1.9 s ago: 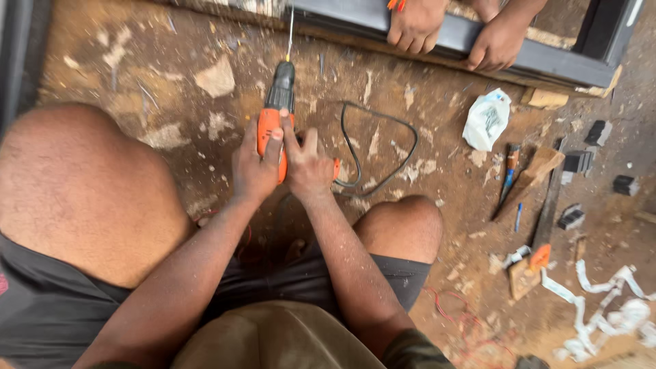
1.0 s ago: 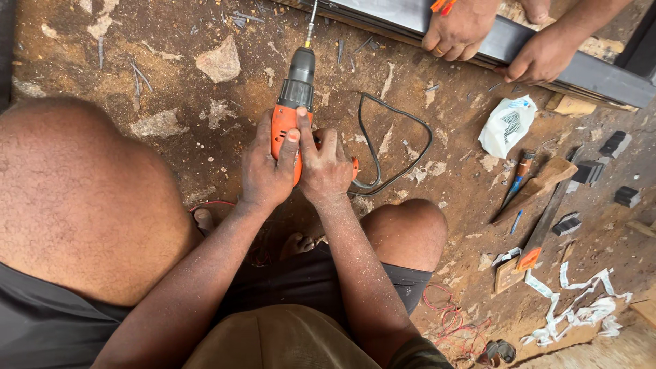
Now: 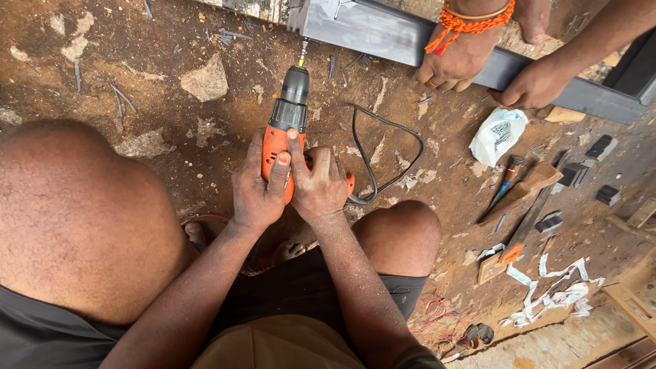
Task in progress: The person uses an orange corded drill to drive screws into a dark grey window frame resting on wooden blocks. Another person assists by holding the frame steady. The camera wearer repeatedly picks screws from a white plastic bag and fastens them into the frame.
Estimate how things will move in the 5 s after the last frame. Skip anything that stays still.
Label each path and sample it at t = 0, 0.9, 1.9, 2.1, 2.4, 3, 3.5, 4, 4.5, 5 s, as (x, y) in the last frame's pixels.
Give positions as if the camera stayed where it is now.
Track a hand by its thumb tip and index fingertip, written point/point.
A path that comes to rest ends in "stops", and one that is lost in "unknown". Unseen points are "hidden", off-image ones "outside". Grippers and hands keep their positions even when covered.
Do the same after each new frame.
orange corded drill: (283, 146) (278, 152) (273, 150) (272, 142) (268, 144) (266, 147) (264, 147) stops
left hand: (287, 156)/(273, 132) (271, 155)/(269, 135) (263, 143)/(267, 125) (260, 142)/(263, 122) (262, 141)/(257, 118) (265, 146)/(264, 123) (265, 145)/(260, 126) (262, 142)/(260, 124) (262, 153)/(255, 123) (263, 149)/(247, 118)
right hand: (296, 164)/(293, 131) (300, 177)/(283, 141) (293, 177)/(282, 143) (295, 176)/(283, 137) (284, 174)/(281, 136) (281, 173)/(279, 137) (274, 173)/(280, 135) (270, 171)/(277, 131) (279, 168)/(273, 138) (278, 167)/(271, 138)

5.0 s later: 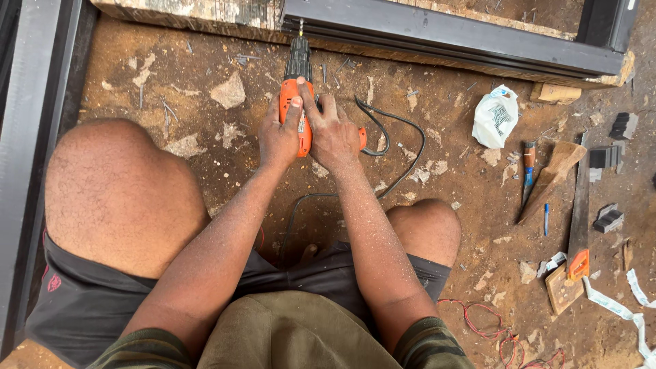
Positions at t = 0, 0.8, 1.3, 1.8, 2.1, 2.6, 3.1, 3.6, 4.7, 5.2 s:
orange corded drill: (296, 105) (297, 97) (303, 93) (303, 91) (299, 90) (296, 94) (293, 100) (295, 109) (288, 117) (351, 127)
long silver screw: hidden hidden (306, 17) (309, 12) (304, 9) (302, 11) (292, 26) hidden hidden hidden
left hand: (298, 100)/(284, 91) (309, 99)/(273, 84) (314, 104)/(276, 86) (316, 98)/(277, 83) (314, 96)/(274, 80) (308, 105)/(272, 92) (303, 98)/(270, 87) (307, 118)/(284, 106) (282, 104)/(289, 113) (277, 77)/(289, 83)
right hand: (313, 121)/(304, 83) (305, 122)/(316, 80) (309, 111)/(321, 84) (303, 117)/(324, 80) (299, 118)/(320, 80) (302, 119)/(318, 81) (302, 124)/(307, 90) (304, 119)/(301, 85) (301, 144)/(297, 91) (340, 152)/(378, 98)

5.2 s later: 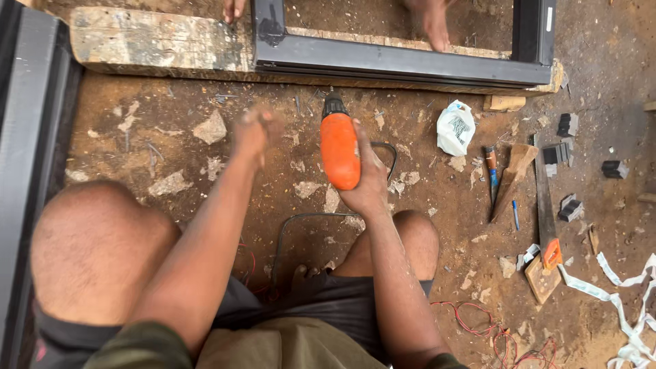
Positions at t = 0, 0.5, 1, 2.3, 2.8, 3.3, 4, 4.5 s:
orange corded drill: (339, 146) (356, 180) (358, 216) outside outside outside outside (621, 160)
left hand: (263, 112)/(274, 116) (274, 91)/(261, 75) (262, 186)/(257, 188) outside outside (516, 249)/(484, 245) (558, 231)/(533, 225) (468, 139)/(459, 129)
right hand: (333, 169)/(358, 117) (345, 200)/(375, 153) (337, 254)/(350, 231) outside outside outside outside (630, 172)/(607, 170)

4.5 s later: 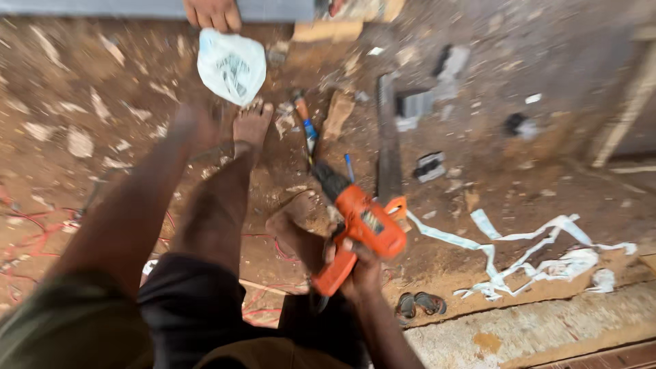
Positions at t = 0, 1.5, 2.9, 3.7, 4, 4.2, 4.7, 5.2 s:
orange corded drill: (362, 217) (316, 160) (285, 188) (285, 169) (290, 161) (290, 157) stops
long silver screw: hidden (205, 85) (247, 74) (282, 53) (292, 47) (291, 46) (285, 42) (285, 41)
left hand: (225, 123)/(217, 104) (199, 84)/(202, 77) (254, 94)/(260, 93) (290, 73)/(293, 79) (298, 72)/(300, 77) (299, 69)/(301, 74) (292, 67)/(296, 74) (291, 70)/(295, 72)
right hand: (346, 244)/(337, 227) (305, 189)/(303, 168) (285, 191)/(293, 174) (283, 173)/(292, 161) (284, 168)/(301, 150) (287, 165)/(294, 150) (288, 162)/(292, 148) (286, 164)/(298, 147)

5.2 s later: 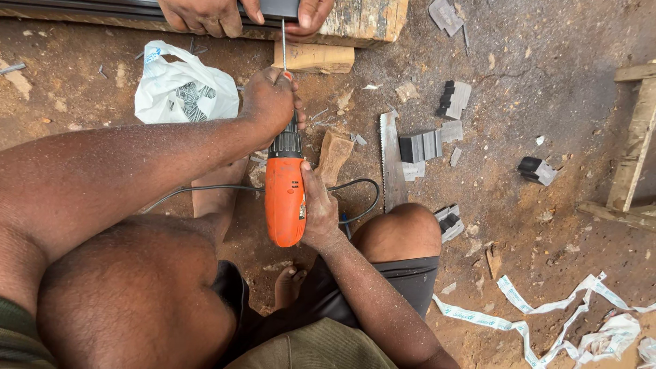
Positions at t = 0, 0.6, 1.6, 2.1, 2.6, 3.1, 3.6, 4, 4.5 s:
orange corded drill: (285, 188) (280, 186) (279, 188) (279, 190) (279, 192) (278, 190) (287, 185) (295, 181) (300, 182)
left hand: (291, 81)/(295, 84) (289, 75)/(295, 86) (292, 75)/(298, 86) (294, 79)/(299, 83) (293, 78)/(299, 84) (294, 79)/(300, 83) (310, 66)/(314, 81) (298, 71)/(302, 76) (292, 65)/(300, 79)
right hand: (284, 199)/(305, 169) (283, 195)/(304, 164) (280, 198)/(303, 164) (279, 199)/(304, 166) (282, 197)/(303, 166) (279, 198)/(304, 166) (288, 187)/(311, 158) (296, 197)/(318, 162) (296, 194)/(324, 156)

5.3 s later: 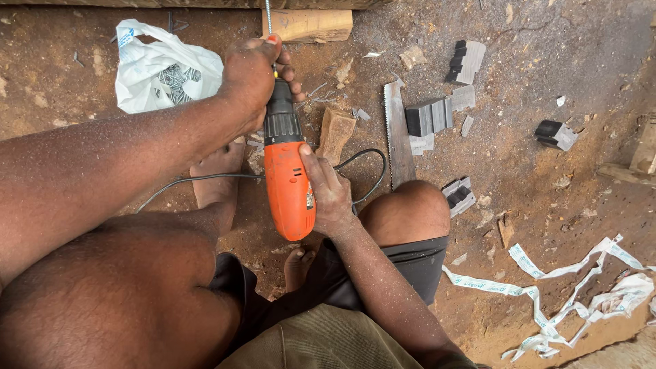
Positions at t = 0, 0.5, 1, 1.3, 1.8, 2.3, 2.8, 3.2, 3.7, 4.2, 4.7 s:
orange corded drill: (288, 175) (280, 175) (277, 176) (275, 178) (274, 177) (274, 174) (272, 173) (271, 170) (272, 167) (270, 161) (270, 158)
left hand: (274, 39)/(284, 55) (273, 39)/(283, 58) (273, 37)/(280, 63) (275, 37)/(282, 65) (273, 35)/(280, 63) (276, 32)/(282, 61) (274, 32)/(282, 61) (275, 31)/(282, 59) (275, 25)/(281, 53) (278, 24)/(283, 51) (278, 30)/(281, 52)
right hand: (291, 184)/(304, 152) (282, 185)/(296, 152) (280, 183)/(297, 148) (279, 183)/(294, 149) (279, 183)/(293, 148) (279, 180)/(292, 145) (279, 181)/(289, 144) (278, 180)/(287, 142) (281, 176)/(286, 137) (277, 173)/(284, 133) (277, 172)/(282, 130)

